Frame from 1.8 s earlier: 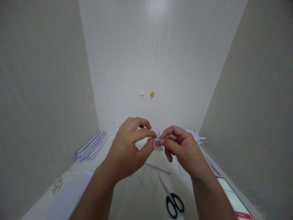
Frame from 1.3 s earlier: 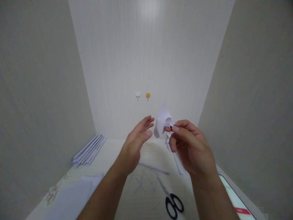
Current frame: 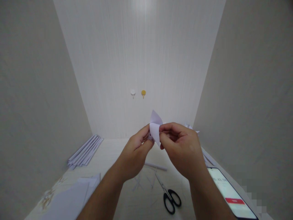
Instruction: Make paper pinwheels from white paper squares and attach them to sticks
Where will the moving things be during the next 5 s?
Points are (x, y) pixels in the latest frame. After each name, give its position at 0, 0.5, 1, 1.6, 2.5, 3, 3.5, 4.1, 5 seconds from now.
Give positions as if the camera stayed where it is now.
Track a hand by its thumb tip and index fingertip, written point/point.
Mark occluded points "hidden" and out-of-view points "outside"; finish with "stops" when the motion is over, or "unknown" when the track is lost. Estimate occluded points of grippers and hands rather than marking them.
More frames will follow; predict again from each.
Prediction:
white paper pinwheel head: (155, 129) (156, 131) (155, 130) (156, 133) (137, 172) outside outside outside outside
left hand: (156, 138)/(165, 129) (158, 140)/(166, 129) (155, 140)/(164, 128) (151, 132)/(158, 126) (134, 171)/(139, 174) outside outside outside outside
right hand: (158, 133)/(155, 132) (159, 136)/(155, 136) (160, 134)/(156, 136) (160, 136)/(157, 135) (138, 169)/(146, 167) outside outside outside outside

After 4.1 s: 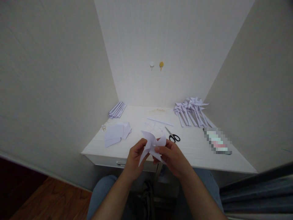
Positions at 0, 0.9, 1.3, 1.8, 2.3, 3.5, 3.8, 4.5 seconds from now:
white paper pinwheel head: (152, 146) (148, 156) (148, 156) (154, 156) (160, 155) (164, 144) (165, 147) (165, 150)
left hand: (156, 147)/(155, 148) (151, 155)/(151, 161) (148, 153)/(149, 159) (150, 152)/(152, 155) (155, 149)/(156, 152) (155, 144)/(157, 142) (161, 145)/(163, 142) (160, 145)/(163, 145)
right hand: (153, 148)/(153, 146) (150, 155)/(151, 158) (152, 152)/(156, 153) (156, 153)/(156, 155) (158, 151)/(158, 152) (166, 144)/(164, 146) (165, 145)/(164, 148) (164, 147)/(162, 148)

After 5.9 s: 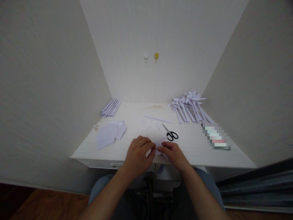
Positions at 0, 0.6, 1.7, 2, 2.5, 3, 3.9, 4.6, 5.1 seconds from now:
white paper pinwheel head: (157, 150) (158, 145) (160, 143) (162, 142) (159, 138) (158, 138) (162, 132) (140, 115) (172, 99)
rolled white paper stick: (157, 119) (157, 119) (162, 117) (160, 102) (161, 131) (162, 134) (162, 132) (149, 138) (177, 115)
left hand: (154, 148)/(155, 149) (104, 120)/(102, 116) (159, 118)/(158, 114) (153, 108)/(151, 106) (148, 136)/(150, 134) (147, 138)/(149, 138) (147, 138)/(147, 142) (145, 129)/(152, 130) (149, 128)/(149, 127)
right hand: (157, 148)/(163, 153) (160, 144)/(160, 147) (164, 142)/(162, 144) (164, 141)/(163, 143) (160, 138)/(158, 140) (159, 137)/(157, 140) (172, 130)/(159, 139) (150, 155)/(147, 154) (176, 126)/(176, 126)

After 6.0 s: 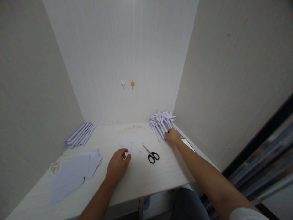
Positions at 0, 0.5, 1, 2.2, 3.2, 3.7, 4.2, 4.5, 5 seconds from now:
white paper square: hidden hidden hidden (83, 165) (91, 158) (133, 139) (128, 147) (127, 152) (126, 153)
left hand: (129, 154)/(128, 153) (129, 154)/(128, 153) (106, 164)/(107, 158) (82, 174)/(81, 172) (88, 159)/(86, 160) (122, 143)/(124, 141) (118, 143)/(120, 143) (124, 144)/(121, 142) (124, 144)/(121, 144)
right hand: (165, 133)/(167, 131) (159, 134)/(161, 131) (150, 153)/(149, 153) (149, 153)/(151, 150) (142, 149)/(142, 147) (138, 142)/(136, 140) (137, 148)/(134, 147) (136, 152)/(133, 152) (134, 157)/(131, 157)

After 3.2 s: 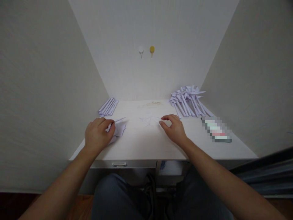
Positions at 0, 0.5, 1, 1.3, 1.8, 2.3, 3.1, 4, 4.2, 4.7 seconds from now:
white paper square: (117, 124) (153, 112) (148, 119) (147, 123) (145, 125) (148, 123) (147, 125) (165, 63) (172, 61) (167, 67)
left hand: (114, 124)/(114, 125) (142, 115)/(143, 113) (138, 115)/(140, 115) (143, 116)/(141, 115) (144, 116)/(141, 117) (148, 119)/(146, 120) (150, 121)/(149, 121) (153, 60)/(152, 61) (161, 60)/(162, 56) (158, 68)/(156, 64)
right hand: (161, 122)/(161, 120) (157, 116)/(155, 113) (156, 121)/(153, 120) (155, 124)/(152, 124) (153, 129)/(150, 128) (151, 123)/(152, 123) (150, 124)/(153, 124) (173, 56)/(168, 62) (180, 51)/(173, 60) (172, 58)/(167, 65)

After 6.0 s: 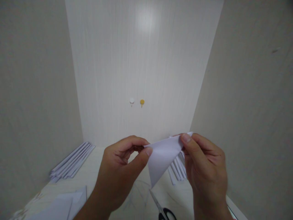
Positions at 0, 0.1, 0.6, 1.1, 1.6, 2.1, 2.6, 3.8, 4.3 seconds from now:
white paper square: (163, 156) (163, 155) (158, 138) (157, 139) (158, 137) (155, 133) (153, 132) (145, 131) (147, 131)
left hand: (152, 150)/(151, 150) (152, 149)/(151, 149) (145, 141)/(143, 142) (146, 140)/(142, 140) (145, 138)/(142, 139) (144, 137)/(139, 137) (148, 140)/(148, 148) (142, 135)/(139, 145) (141, 137)/(140, 143)
right hand: (182, 134)/(174, 144) (180, 135)/(172, 139) (152, 149)/(149, 156) (158, 143)/(155, 164) (155, 153)/(152, 155) (156, 149)/(155, 157) (153, 149)/(156, 163) (154, 148)/(154, 164) (155, 152)/(151, 154)

